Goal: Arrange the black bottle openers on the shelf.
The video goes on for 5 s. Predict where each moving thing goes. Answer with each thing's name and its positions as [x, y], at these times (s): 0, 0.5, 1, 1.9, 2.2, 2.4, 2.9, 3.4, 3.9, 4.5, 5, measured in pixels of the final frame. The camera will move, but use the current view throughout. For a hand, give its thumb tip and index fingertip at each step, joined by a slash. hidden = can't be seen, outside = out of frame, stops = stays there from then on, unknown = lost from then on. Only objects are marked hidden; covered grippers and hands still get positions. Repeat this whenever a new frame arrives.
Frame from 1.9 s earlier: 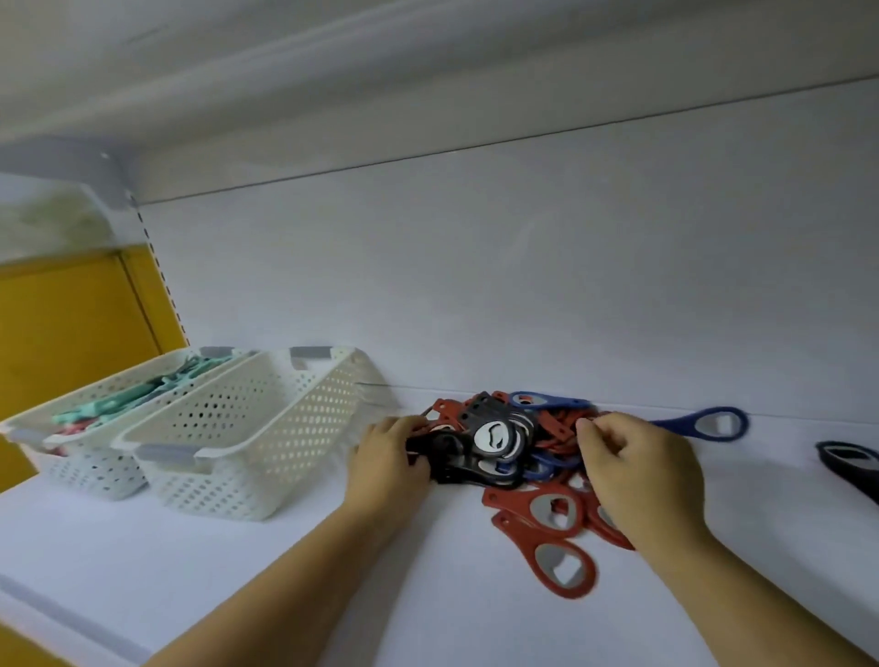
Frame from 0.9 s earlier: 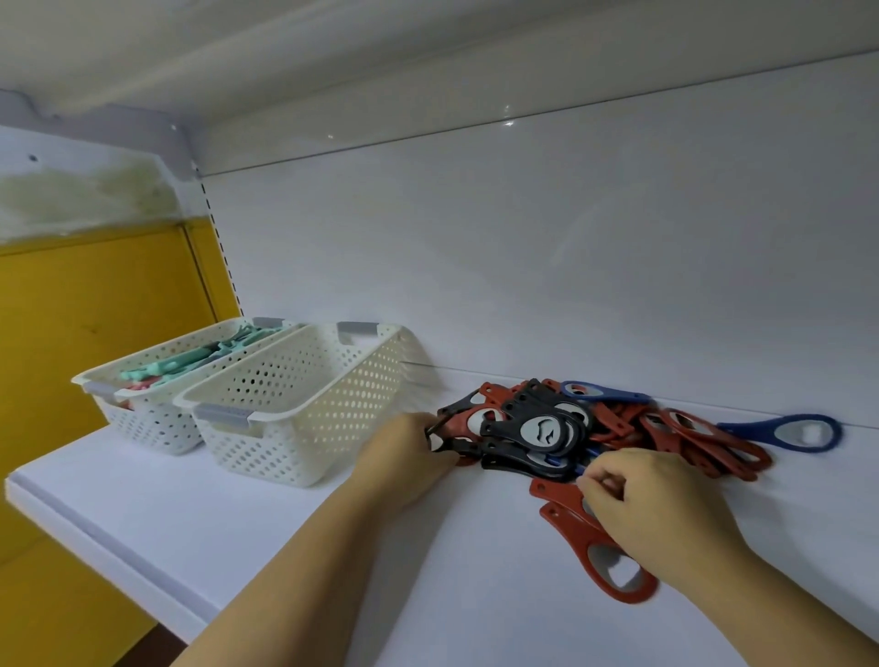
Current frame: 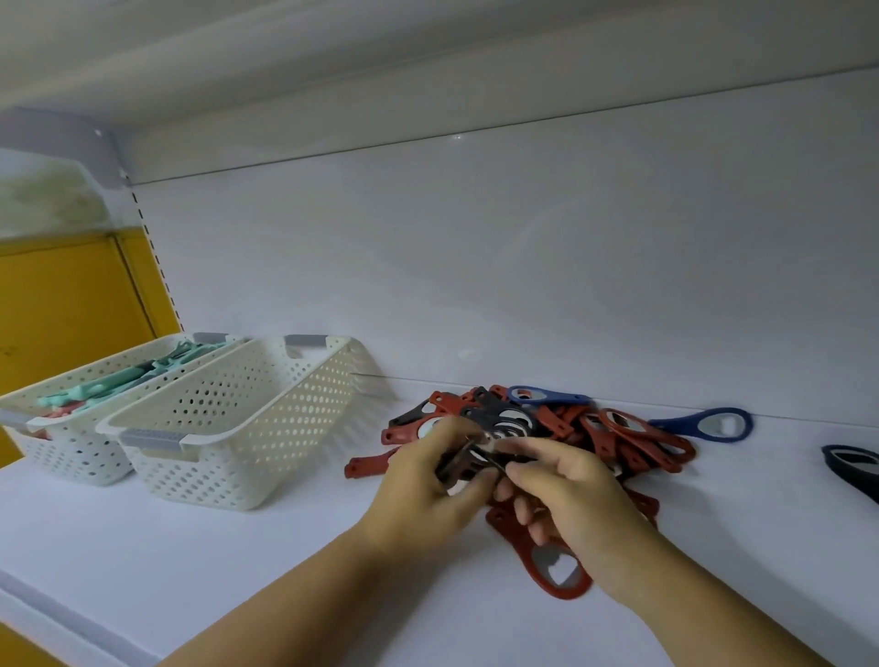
stack of black bottle openers: [464, 462] [426, 457] [423, 472] [428, 485] [425, 487] [427, 491] [428, 496] [605, 497] outside outside outside
left hand: [490, 454]/[489, 435] [458, 438]/[474, 437] [443, 464]/[467, 451] [451, 472]/[484, 445] [453, 450]/[481, 450] [454, 441]/[484, 457] [468, 506]/[492, 494] [690, 491]/[687, 446] outside outside outside
right hand: [507, 461]/[484, 447] [501, 469]/[486, 461] [508, 471]/[492, 446] [519, 470]/[484, 432] [529, 446]/[510, 427] [551, 426]/[541, 414] [484, 465]/[469, 461] [615, 604]/[631, 604] outside outside outside

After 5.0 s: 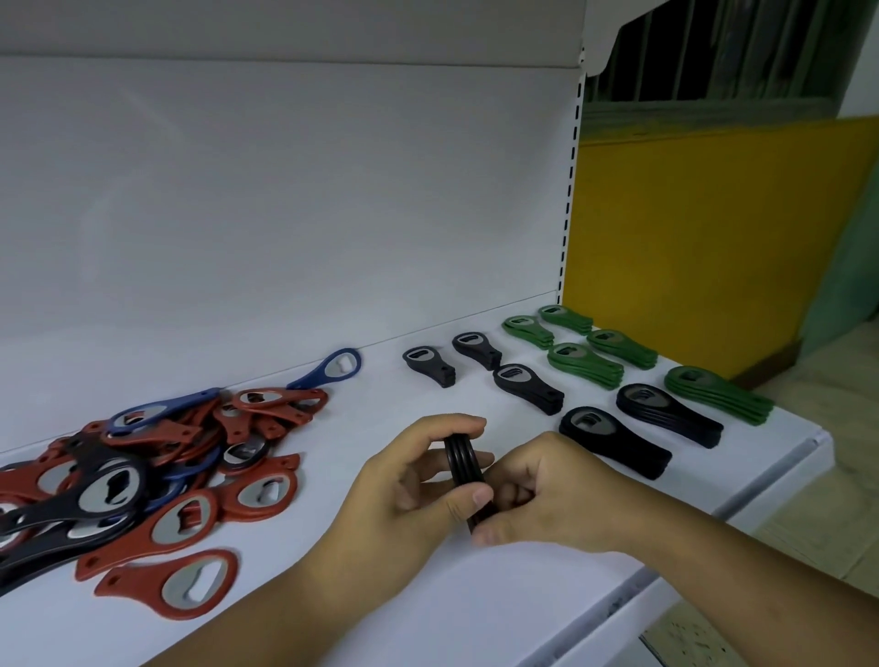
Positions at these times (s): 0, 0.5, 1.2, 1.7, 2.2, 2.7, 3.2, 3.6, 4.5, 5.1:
stack of black bottle openers: [468, 477] [480, 426] [474, 409] [474, 398] stops
stack of black bottle openers: hidden hidden [49, 552] [49, 552] [68, 542] [91, 522] outside outside outside outside
left hand: [483, 495]/[490, 435] [434, 442]/[404, 387] [442, 480]/[470, 476] [154, 574]/[182, 545] [34, 562]/[57, 462] [66, 558]/[85, 534] outside outside outside outside
right hand: [463, 538]/[480, 528] [489, 455]/[527, 440] [471, 408]/[523, 409] [424, 490]/[466, 513] [226, 450]/[234, 479] [235, 465]/[231, 489] [176, 516]/[171, 530] [145, 486]/[107, 472] [78, 528]/[70, 485] [75, 485]/[40, 496]

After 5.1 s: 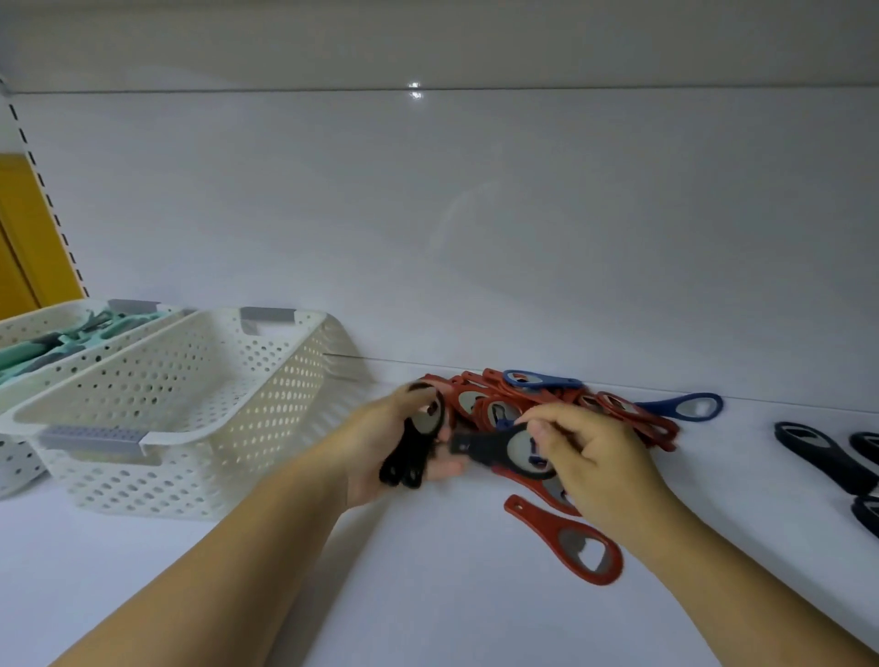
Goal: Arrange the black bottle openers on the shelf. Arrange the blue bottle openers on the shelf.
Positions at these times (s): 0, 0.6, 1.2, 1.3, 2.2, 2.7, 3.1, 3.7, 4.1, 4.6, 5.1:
stack of black bottle openers: [415, 437] [433, 448] [351, 399] [354, 399] [421, 418] [639, 498] outside outside outside outside outside
left hand: [441, 393]/[461, 406] [455, 452]/[494, 394] [345, 360]/[358, 367] [349, 356]/[361, 361] [425, 357]/[428, 357] [708, 457]/[695, 456] outside outside outside outside outside
right hand: [528, 421]/[508, 418] [500, 448]/[495, 407] [395, 395]/[382, 408] [393, 388]/[380, 392] [463, 435]/[443, 424] [618, 579]/[710, 614] outside outside outside outside outside

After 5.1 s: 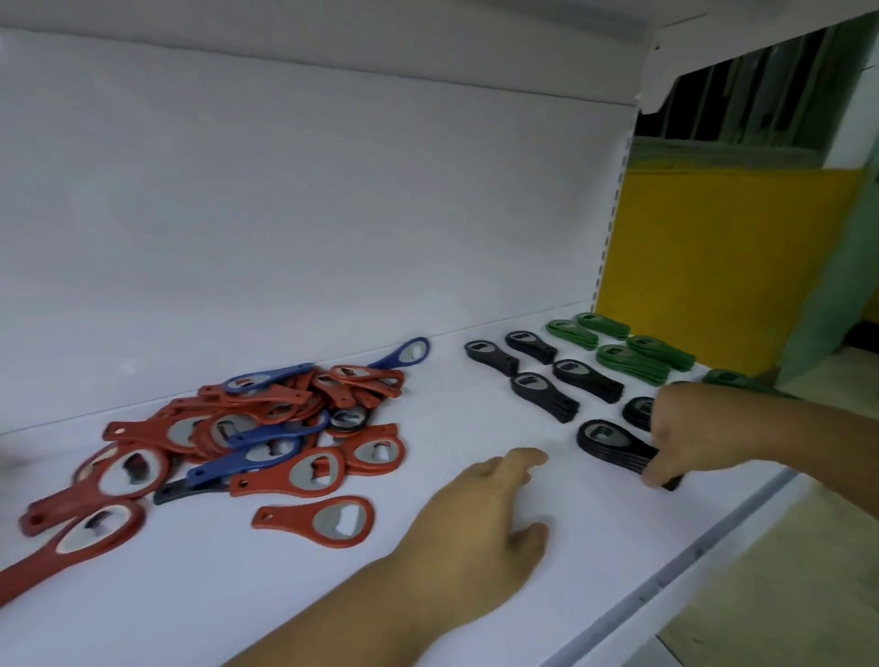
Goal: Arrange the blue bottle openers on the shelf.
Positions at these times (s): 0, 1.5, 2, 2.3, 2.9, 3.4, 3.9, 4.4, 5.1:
stack of black bottle openers: [625, 451] hidden [585, 434] stops
thin stack of black bottle openers: [185, 490] hidden [207, 454] [203, 434] [123, 382] [149, 423] [203, 439] [222, 460] [203, 429]
stack of blue bottle openers: [401, 355] [401, 355] [401, 355] [401, 355] [401, 355] [401, 355] [401, 355] [316, 392] [319, 396]
pile of red bottle openers: [247, 440] [278, 425] [282, 424] [288, 421] [251, 450] [251, 450] [251, 450] [181, 475] [122, 480]
left hand: [548, 506]/[552, 434] [146, 492]/[158, 477] [218, 470]/[215, 443] [184, 443]/[202, 418] [124, 371]/[152, 392] [152, 405]/[144, 366] [205, 417]/[191, 365] [232, 396]/[252, 404] [197, 373]/[221, 376]
right hand: [650, 479]/[705, 445] [378, 378]/[372, 371] [364, 412]/[362, 366] [358, 386]/[354, 359] [305, 380]/[313, 393] [279, 356]/[285, 375] [326, 363]/[330, 359] [299, 411]/[321, 380] [208, 493]/[249, 497]

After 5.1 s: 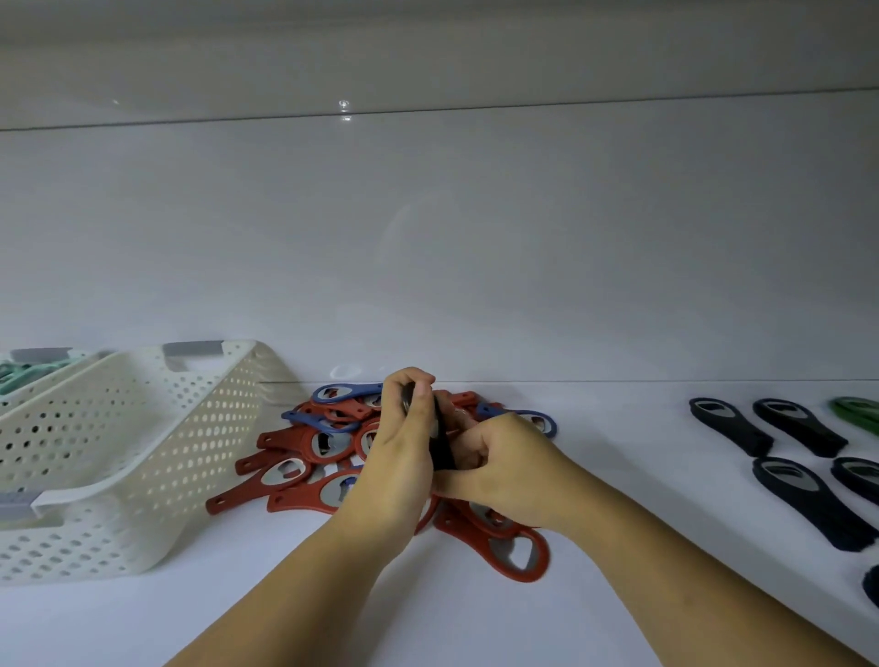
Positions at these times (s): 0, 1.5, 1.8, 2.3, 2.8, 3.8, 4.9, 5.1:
thin stack of black bottle openers: [433, 429] [660, 434] [658, 425] [650, 423] stops
stack of blue bottle openers: [522, 419] [522, 419] [522, 419] [514, 417] [390, 447] [257, 515] [218, 515] [225, 509]
left hand: [430, 375]/[447, 382] [520, 467]/[522, 417] [440, 406]/[460, 417] [388, 397]/[405, 403] [450, 461]/[464, 459] [298, 463]/[326, 458] [304, 458]/[321, 453] [285, 449]/[315, 457]
right hand: [420, 477]/[448, 492] [678, 456]/[702, 444] [667, 435]/[700, 432] [518, 426]/[546, 425] [423, 474]/[417, 413] [385, 459]/[393, 452] [335, 428]/[325, 413] [333, 379]/[333, 382]

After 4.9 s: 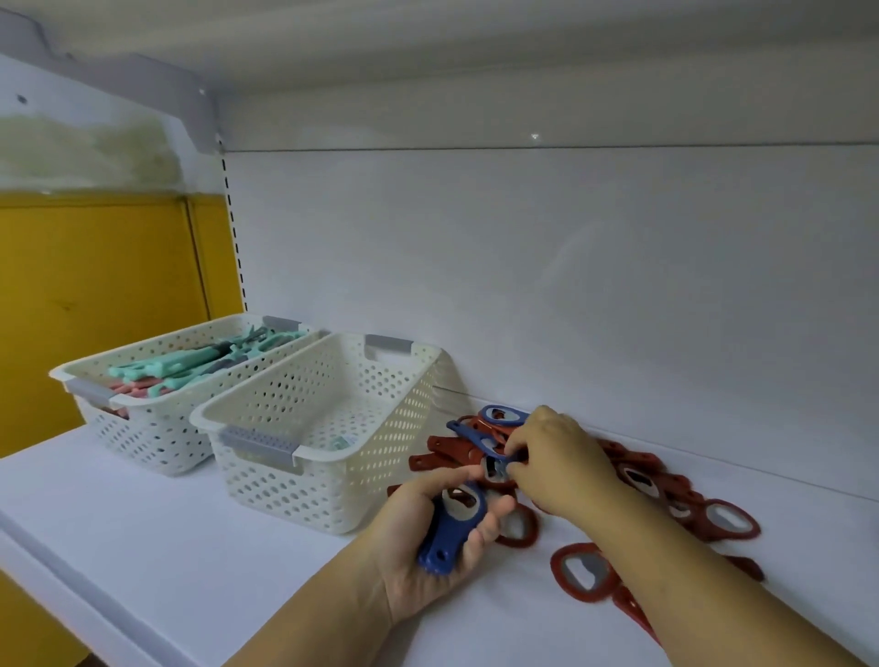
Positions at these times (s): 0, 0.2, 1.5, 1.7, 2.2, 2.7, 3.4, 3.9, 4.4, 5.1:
stack of blue bottle openers: [452, 525] [457, 522] [445, 509] [443, 506] [459, 532] [453, 529] [444, 522] [471, 545] [546, 587] outside
pile of red bottle openers: [591, 495] [591, 495] [591, 495] [591, 495] [578, 503] [537, 492] [547, 478] [575, 498] [561, 505] [567, 519]
left hand: [490, 480]/[503, 479] [470, 463]/[502, 483] [454, 448]/[468, 465] [444, 428]/[480, 449] [470, 499]/[468, 458] [479, 505]/[484, 473] [484, 508]/[492, 475] [498, 482]/[499, 471] [544, 541]/[550, 506] outside
right hand: [505, 452]/[495, 434] [516, 405]/[512, 407] [552, 407]/[553, 405] [497, 435]/[497, 438] [562, 477]/[555, 415] [495, 474]/[492, 412] [533, 407]/[526, 392] [634, 548]/[652, 481] [579, 485]/[601, 480] outside

